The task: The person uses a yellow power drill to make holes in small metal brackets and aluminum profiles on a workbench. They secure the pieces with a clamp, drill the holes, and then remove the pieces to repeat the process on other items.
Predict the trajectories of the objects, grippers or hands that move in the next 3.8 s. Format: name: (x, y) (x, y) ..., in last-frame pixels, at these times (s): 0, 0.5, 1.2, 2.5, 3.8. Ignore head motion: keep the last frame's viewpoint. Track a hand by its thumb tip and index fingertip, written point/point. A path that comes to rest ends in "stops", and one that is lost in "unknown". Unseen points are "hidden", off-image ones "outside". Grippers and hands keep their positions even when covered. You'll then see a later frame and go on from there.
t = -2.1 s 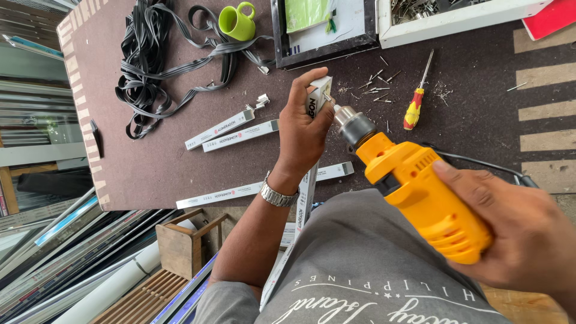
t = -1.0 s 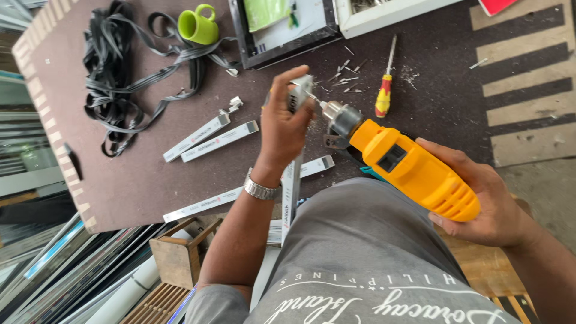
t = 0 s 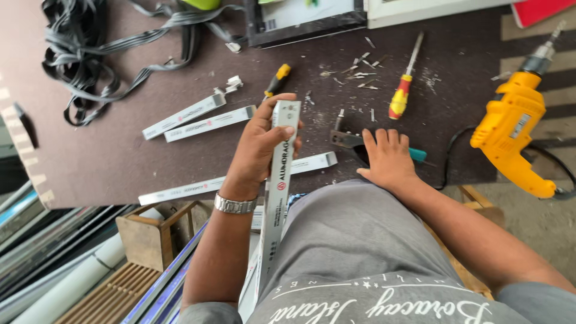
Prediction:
hand rivet gun with teal handles: (362, 146) (314, 166) (207, 181) (203, 158) (180, 145)
long white aluminum profile: (277, 193) (245, 213) (190, 211) (177, 197) (177, 185)
left hand: (294, 129)/(293, 96) (276, 137)/(274, 102) (228, 150)/(231, 114) (211, 131)/(213, 101) (208, 122)/(212, 90)
right hand: (360, 172)/(366, 133) (372, 194)/(342, 155) (269, 192)/(268, 161) (253, 171)/(273, 160) (230, 154)/(256, 133)

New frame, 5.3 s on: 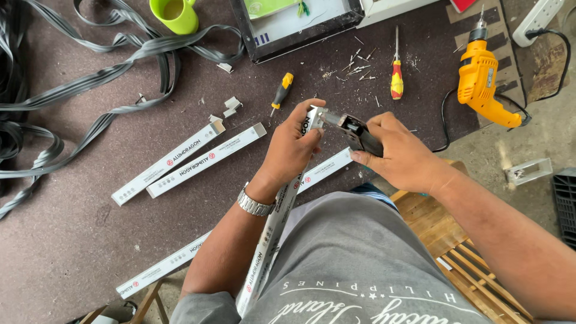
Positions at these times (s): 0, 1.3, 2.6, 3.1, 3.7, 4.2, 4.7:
hand rivet gun with teal handles: (362, 137) (388, 135) (396, 136) (406, 141) (410, 145) stops
long white aluminum profile: (281, 212) (244, 194) stops
small metal angle bracket: hidden hidden (236, 98) (273, 98) (388, 184) (403, 185) (407, 174)
left hand: (322, 131)/(325, 103) (359, 120)/(355, 97) (240, 85)/(235, 87) (276, 98)/(270, 107) (384, 185)/(385, 183) (399, 190)/(404, 194) (326, 266)/(326, 264)
right hand: (351, 156)/(358, 138) (398, 138)/(405, 111) (399, 149)/(405, 120) (414, 145)/(411, 121) (392, 179)/(387, 181) (406, 179)/(401, 182) (413, 170)/(409, 167)

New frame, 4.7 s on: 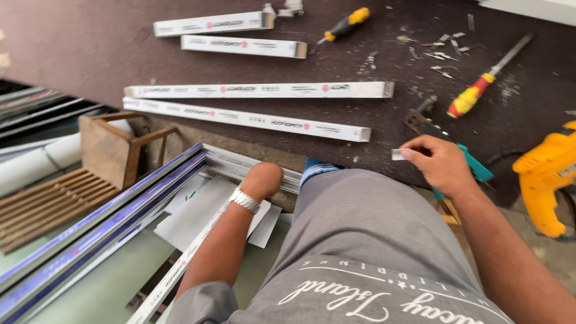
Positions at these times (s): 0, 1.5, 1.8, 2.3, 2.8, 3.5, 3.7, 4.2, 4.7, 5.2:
yellow power drill: (549, 171) (569, 163) (562, 204) (383, 141) (364, 117) (369, 103) (369, 99) (362, 95) (355, 97) (353, 100)
small metal angle bracket: (398, 154) (404, 76) (399, 66) (383, 71) (380, 75) (377, 72) stops
left hand: (273, 182)/(276, 182) (400, 72)/(403, 71) (390, 65)/(400, 60) (381, 67)/(388, 67) (380, 69)/(385, 68) (376, 66)/(386, 64) (376, 65)/(388, 62) (378, 66)/(386, 62) stops
right hand: (406, 154)/(405, 150) (519, 186)/(553, 173) (507, 225)/(535, 214) (357, 172)/(408, 143) (340, 144)/(389, 118) (344, 127)/(395, 106) (348, 125)/(398, 99) (338, 123)/(392, 92) (327, 126)/(385, 94) (323, 135)/(379, 97)

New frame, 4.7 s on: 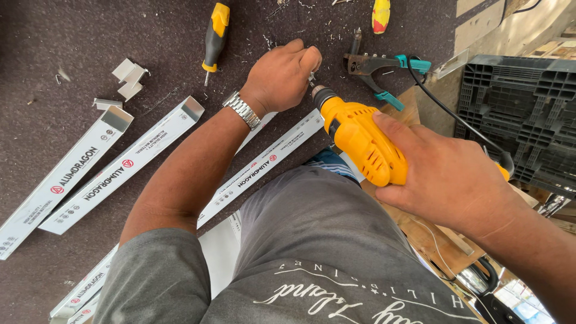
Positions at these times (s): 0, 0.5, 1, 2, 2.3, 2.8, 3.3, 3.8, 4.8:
right hand: (373, 190)/(384, 113) (378, 199)/(381, 119) (379, 200)/(379, 121) (377, 206)/(377, 126) (381, 204)/(377, 129) (379, 207)/(375, 130) (380, 208)/(371, 131) (383, 210)/(372, 132) (385, 210)/(370, 133)

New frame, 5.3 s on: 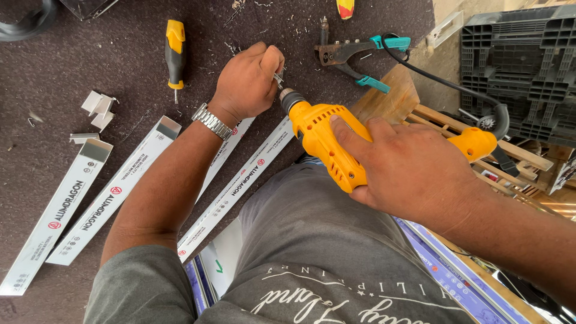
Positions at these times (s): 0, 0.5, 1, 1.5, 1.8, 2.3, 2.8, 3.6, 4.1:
yellow power drill: (331, 142) (333, 144) (371, 160) (416, 132) (445, 99) (447, 52) (457, 27) (464, 21) (453, 11)
small metal angle bracket: (277, 78) (278, 77) (282, 72) (342, 41) (366, 31) (354, 31) stops
left hand: (269, 77)/(275, 68) (271, 75)/(277, 67) (278, 71)/(281, 68) (333, 42)/(331, 37) (359, 34)/(360, 27) (350, 37)/(347, 33) (355, 39)/(352, 35) (354, 39)/(351, 33) (350, 42)/(348, 34)
right hand: (358, 198)/(343, 122) (360, 200)/(341, 124) (394, 204)/(387, 140) (442, 174)/(450, 108) (482, 133)/(490, 68) (506, 73)/(483, 15) (517, 59)/outside (522, 56)/outside (517, 44)/outside

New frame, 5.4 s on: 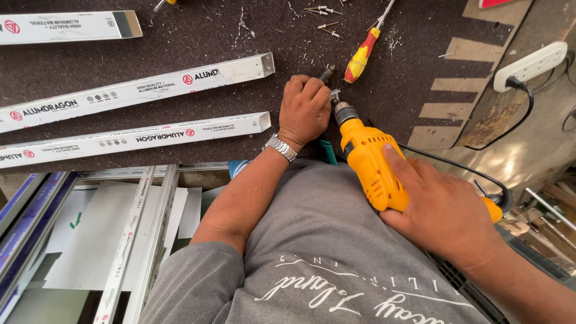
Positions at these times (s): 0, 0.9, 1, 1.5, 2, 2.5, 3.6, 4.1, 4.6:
yellow power drill: (373, 165) (448, 122) (449, 104) (430, 93) stops
hand rivet gun with teal handles: (328, 121) (328, 121) (328, 121) (328, 121) (351, 136) (322, 166) (278, 149) (292, 152) (290, 151)
small silver blind rivet: hidden hidden hidden hidden hidden hidden (227, 111) (239, 122) (234, 127)
left hand: (326, 99)/(326, 95) (330, 100)/(331, 95) (333, 103)/(334, 97) (325, 54)/(317, 47) (310, 20)/(302, 17) (245, 103)/(255, 102) (225, 101)/(240, 106) (215, 116)/(232, 115) (216, 124)/(234, 121)
right hand: (386, 215)/(389, 147) (437, 159)/(477, 116) (430, 137)/(472, 107) (387, 141)/(417, 113) (351, 154)/(365, 125) (313, 182)/(329, 169) (265, 167)/(283, 146) (282, 179)/(290, 161) (279, 183)/(284, 164)

